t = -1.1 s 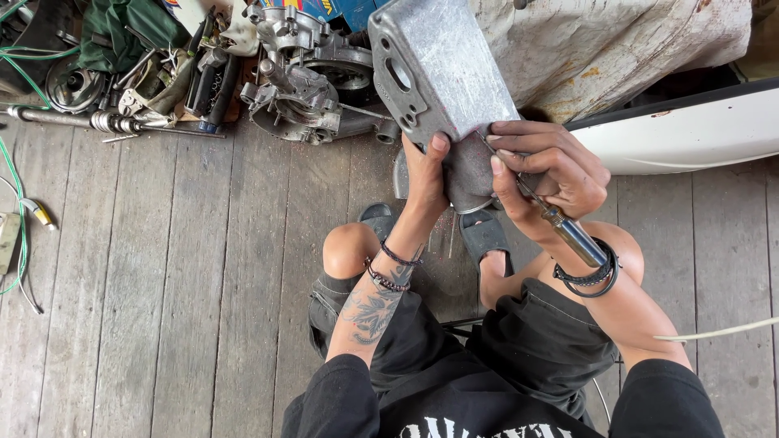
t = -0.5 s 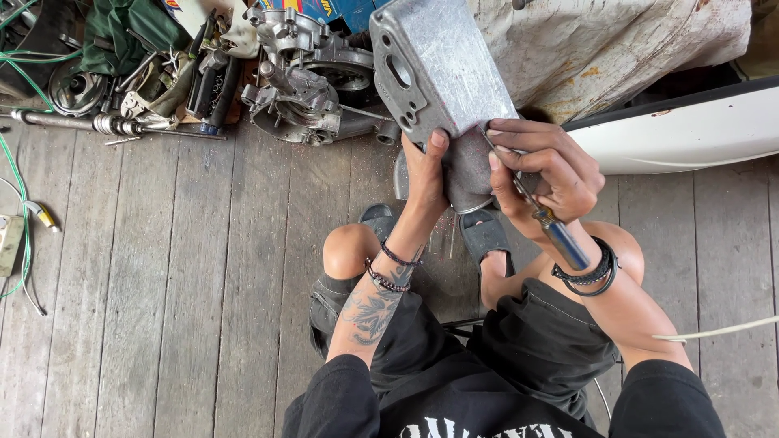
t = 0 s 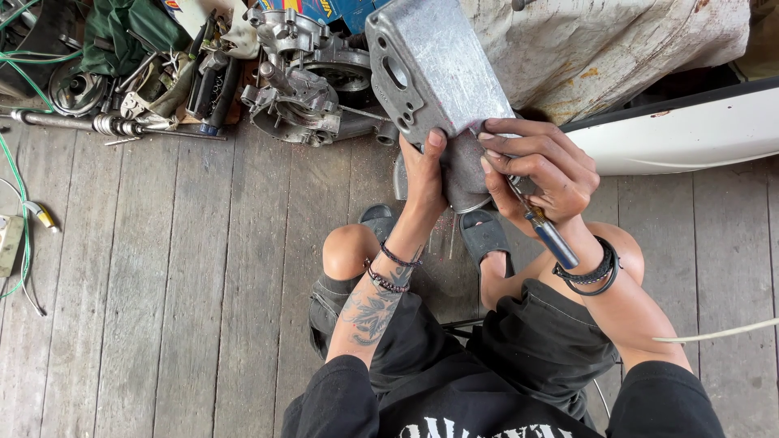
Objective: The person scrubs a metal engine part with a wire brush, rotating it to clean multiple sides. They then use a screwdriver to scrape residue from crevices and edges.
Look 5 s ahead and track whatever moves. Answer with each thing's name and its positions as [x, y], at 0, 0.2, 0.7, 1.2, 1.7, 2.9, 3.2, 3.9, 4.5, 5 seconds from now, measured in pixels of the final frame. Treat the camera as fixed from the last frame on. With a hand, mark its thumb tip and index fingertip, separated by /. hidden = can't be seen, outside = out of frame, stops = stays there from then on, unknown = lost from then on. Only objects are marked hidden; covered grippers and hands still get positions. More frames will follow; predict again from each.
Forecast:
screwdriver with dark blue handle: [532, 211] [536, 213] [558, 191] [553, 201] [560, 195] [566, 182] [575, 180] stops
left hand: [440, 121]/[409, 103] [439, 120]/[408, 103] [442, 121]/[410, 101] [441, 110]/[410, 98] [448, 110]/[414, 94] [435, 108]/[406, 89] [435, 107]/[404, 87] [433, 118]/[406, 102] stops
right hand: [481, 151]/[489, 165] [487, 149]/[492, 160] [487, 141]/[510, 148] [486, 142]/[510, 166] [494, 141]/[517, 163] [498, 136]/[524, 155] [511, 134]/[536, 154] [499, 136]/[528, 159] [505, 137]/[535, 157] [496, 137]/[526, 156]

